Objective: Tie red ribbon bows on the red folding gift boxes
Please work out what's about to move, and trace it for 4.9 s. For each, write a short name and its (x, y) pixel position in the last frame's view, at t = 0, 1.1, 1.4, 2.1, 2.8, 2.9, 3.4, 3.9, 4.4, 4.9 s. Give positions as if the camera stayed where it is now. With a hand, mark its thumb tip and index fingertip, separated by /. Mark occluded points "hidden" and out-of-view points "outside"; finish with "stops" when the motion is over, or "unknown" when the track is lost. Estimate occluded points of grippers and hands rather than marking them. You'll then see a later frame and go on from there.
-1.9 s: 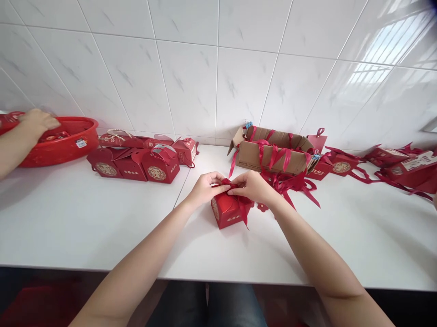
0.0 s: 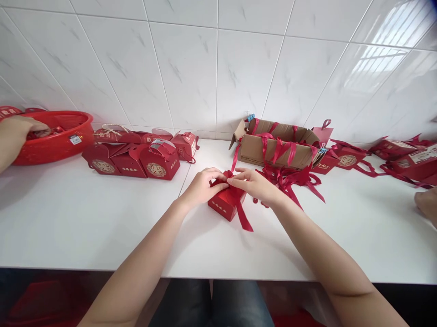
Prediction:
red folding gift box: (226, 202) (233, 211) stops
red satin ribbon: (229, 179) (233, 191) (236, 190) (234, 193) stops
left hand: (228, 184)/(229, 184) (228, 191)/(231, 194) (229, 190)/(232, 193) (230, 187)/(232, 189) (225, 188)/(229, 184) (224, 188)/(230, 184) (227, 193)/(235, 193) (227, 192)/(231, 195) (228, 187)/(229, 190) (229, 184)/(230, 182)
right hand: (228, 181)/(225, 189) (232, 184)/(249, 190) (233, 199)/(237, 186) (236, 193)/(236, 190) (241, 196)/(240, 191) (240, 196)/(239, 191) (233, 194)/(241, 193) (234, 199)/(242, 196) (234, 200)/(242, 196) (239, 197)/(243, 193)

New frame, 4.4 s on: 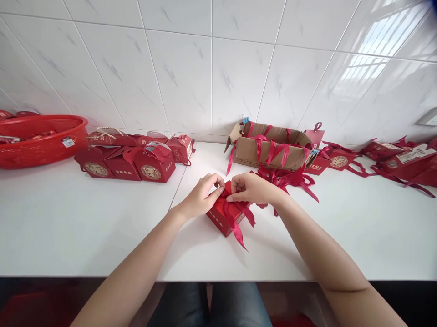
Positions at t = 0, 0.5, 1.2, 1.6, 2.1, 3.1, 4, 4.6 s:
left hand: (223, 188)/(225, 191) (224, 185)/(225, 183) (235, 193)/(232, 194) (231, 193)/(230, 193) (220, 194)/(227, 192) (220, 190)/(229, 188) (219, 190)/(221, 188) (217, 191)/(221, 181)
right hand: (229, 200)/(237, 197) (234, 197)/(238, 194) (234, 187)/(245, 192) (240, 185)/(251, 189) (242, 190)/(241, 186) (245, 193)/(233, 186) (242, 198)/(224, 195) (243, 203)/(225, 204)

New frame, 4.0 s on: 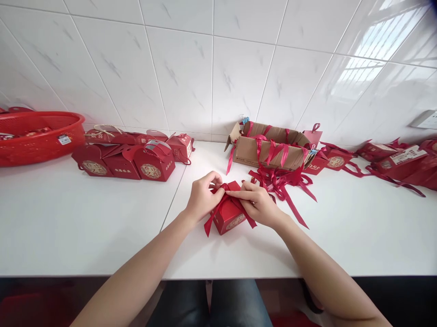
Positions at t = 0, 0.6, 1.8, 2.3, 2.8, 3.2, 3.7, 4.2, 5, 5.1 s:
red satin ribbon: (225, 192) (222, 195) (228, 193) (237, 195) (237, 197) (238, 197) (233, 197) (234, 195) stops
left hand: (220, 189)/(222, 187) (218, 190)/(222, 180) (223, 191)/(231, 186) (233, 198)/(234, 199) (233, 198)/(233, 201) (233, 198)/(232, 201) (220, 191)/(230, 182) (223, 191)/(228, 189) (221, 186)/(225, 181) (221, 187)/(225, 181)
right hand: (243, 197)/(226, 194) (244, 201)/(226, 203) (247, 196)/(238, 176) (251, 194)/(248, 172) (254, 194)/(250, 187) (255, 194)/(252, 188) (249, 194)/(246, 184) (252, 192)/(246, 187) (248, 189)/(246, 186) (247, 188)/(246, 185)

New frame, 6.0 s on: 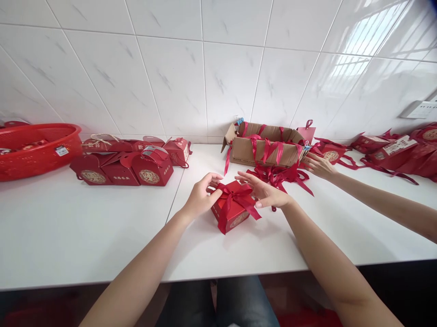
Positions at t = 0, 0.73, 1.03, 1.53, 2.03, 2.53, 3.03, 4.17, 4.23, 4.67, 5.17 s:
red folding gift box: (231, 209) (234, 206) (267, 187) (342, 198) (325, 157) stops
red satin ribbon: (231, 194) (233, 189) (269, 170) (354, 185) (329, 146) stops
red folding gift box with cord handle: (153, 167) (153, 167) (153, 167) (153, 167) (153, 167) (153, 167) (154, 167) (224, 207) (223, 206) (219, 198) (213, 188)
long red satin ribbon: hidden hidden hidden hidden hidden (282, 193) (282, 193) (282, 193) (282, 193) (282, 193) (293, 176)
left hand: (220, 189)/(222, 181) (217, 188)/(220, 178) (217, 185)/(215, 179) (218, 193)/(217, 186) (216, 193)/(216, 185) (162, 168)/(153, 163) (164, 167)/(132, 153) (224, 212)/(217, 183) (224, 208)/(221, 185) (214, 187)/(222, 180) (208, 179)/(210, 173)
right hand: (253, 207)/(239, 175) (253, 209)/(237, 182) (280, 194)/(280, 170) (347, 201)/(374, 197) (268, 182)/(285, 162) (230, 200)/(225, 180) (232, 197)/(229, 178) (230, 197)/(225, 179) (229, 199)/(225, 180) (228, 194)/(224, 177) (264, 166)/(257, 165)

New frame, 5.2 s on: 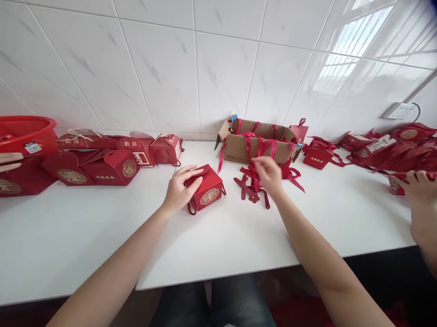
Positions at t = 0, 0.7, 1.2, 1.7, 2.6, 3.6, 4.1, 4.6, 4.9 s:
red folding gift box with cord handle: (206, 188) (203, 187) (204, 189) (203, 191) (206, 190) (210, 201) (209, 201) (206, 202) (205, 203)
long red satin ribbon: (287, 175) (302, 212) (304, 211) (310, 210) (243, 233) (243, 237) (241, 234) (238, 230) (236, 229)
left hand: (201, 179)/(203, 172) (200, 178)/(194, 169) (202, 178)/(194, 170) (199, 183)/(203, 169) (201, 185)/(207, 180) (208, 190)/(212, 188) (204, 188)/(211, 175) (203, 185)/(208, 183) (199, 182)/(204, 179)
right hand: (258, 165)/(251, 164) (305, 229)/(297, 229) unknown

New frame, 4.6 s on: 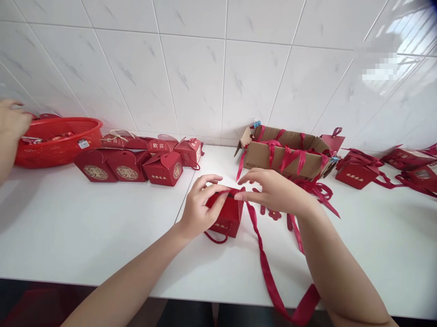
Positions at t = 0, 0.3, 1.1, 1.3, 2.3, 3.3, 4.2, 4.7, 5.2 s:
long red satin ribbon: (262, 254) (262, 253) (263, 253) (264, 253) (263, 253) (260, 243) (256, 202) (261, 205) (257, 179)
left hand: (224, 194)/(230, 192) (221, 190)/(226, 187) (210, 190)/(215, 184) (212, 190)/(216, 185) (212, 189)/(210, 198) (199, 159)/(198, 165) (173, 95)/(174, 107) (194, 68)/(196, 78) (238, 62)/(230, 77)
right hand: (234, 196)/(238, 188) (225, 189)/(229, 195) (227, 185)/(231, 192) (225, 185)/(230, 193) (223, 191)/(224, 196) (259, 199)/(263, 211) (298, 187)/(295, 192) (294, 139)/(296, 154) (267, 129)/(272, 146)

